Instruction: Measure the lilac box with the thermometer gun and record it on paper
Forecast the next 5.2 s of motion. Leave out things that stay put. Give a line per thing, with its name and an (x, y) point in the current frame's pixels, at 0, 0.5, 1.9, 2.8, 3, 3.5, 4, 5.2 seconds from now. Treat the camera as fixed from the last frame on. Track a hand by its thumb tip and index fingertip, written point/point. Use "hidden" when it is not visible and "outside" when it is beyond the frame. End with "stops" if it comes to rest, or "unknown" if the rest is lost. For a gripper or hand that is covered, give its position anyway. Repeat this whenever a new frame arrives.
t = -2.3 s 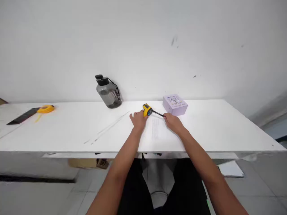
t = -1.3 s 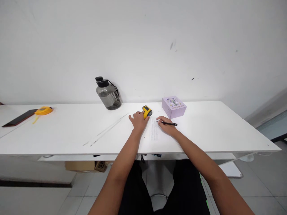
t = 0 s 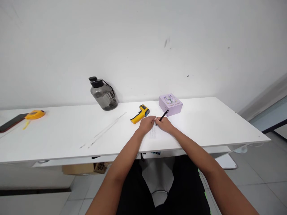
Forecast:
black pen: (163, 116) (162, 116) (164, 115) (164, 114) (164, 114) (165, 122) (158, 124) (156, 123)
left hand: (153, 120)/(158, 120) (154, 119)/(157, 120) (154, 120)/(157, 121) (155, 119)/(157, 121) (155, 119)/(157, 121) (155, 119)/(157, 120) (152, 117)/(153, 118) (146, 116)/(140, 113)
right hand: (155, 119)/(157, 124) (155, 118)/(158, 124) (156, 118)/(159, 124) (156, 119)/(159, 124) (156, 119)/(159, 124) (158, 117)/(157, 115) (160, 118)/(157, 115) (165, 111)/(173, 104)

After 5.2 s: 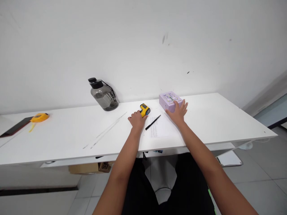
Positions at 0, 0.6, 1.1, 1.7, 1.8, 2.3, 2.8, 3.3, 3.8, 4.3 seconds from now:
lilac box: (171, 102) (171, 102) (167, 101) (162, 100) stops
left hand: (147, 115)/(141, 113) (147, 109)/(144, 109) (148, 108)/(147, 108) (150, 109)/(149, 108) (150, 109)/(150, 108) (152, 109)/(152, 110) stops

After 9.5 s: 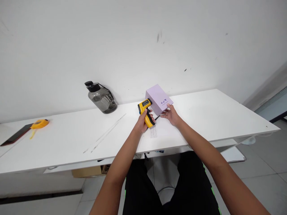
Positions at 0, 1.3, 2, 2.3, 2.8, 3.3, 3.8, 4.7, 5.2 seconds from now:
yellow thermometer gun: (145, 110) (139, 109) (140, 111) (139, 114) (138, 117) stops
black pen: (157, 118) (157, 118) (157, 118) (147, 126) (165, 133) outside (191, 166) (171, 126) (169, 124)
lilac box: (159, 99) (174, 96) (176, 97) (176, 100) stops
left hand: (147, 108)/(151, 111) (144, 110)/(137, 112) (146, 112)/(139, 113) (146, 115)/(140, 115) (144, 132)/(134, 124) (152, 145)/(151, 134) (155, 137)/(151, 128) (157, 142)/(150, 130) (157, 142)/(152, 130)
right hand: (167, 104)/(165, 105) (173, 104)/(184, 98) (170, 107)/(179, 99) (155, 121)/(151, 119) (175, 136)/(168, 131) outside (172, 146)/(167, 140) (160, 124)/(159, 123) (159, 123)/(162, 129)

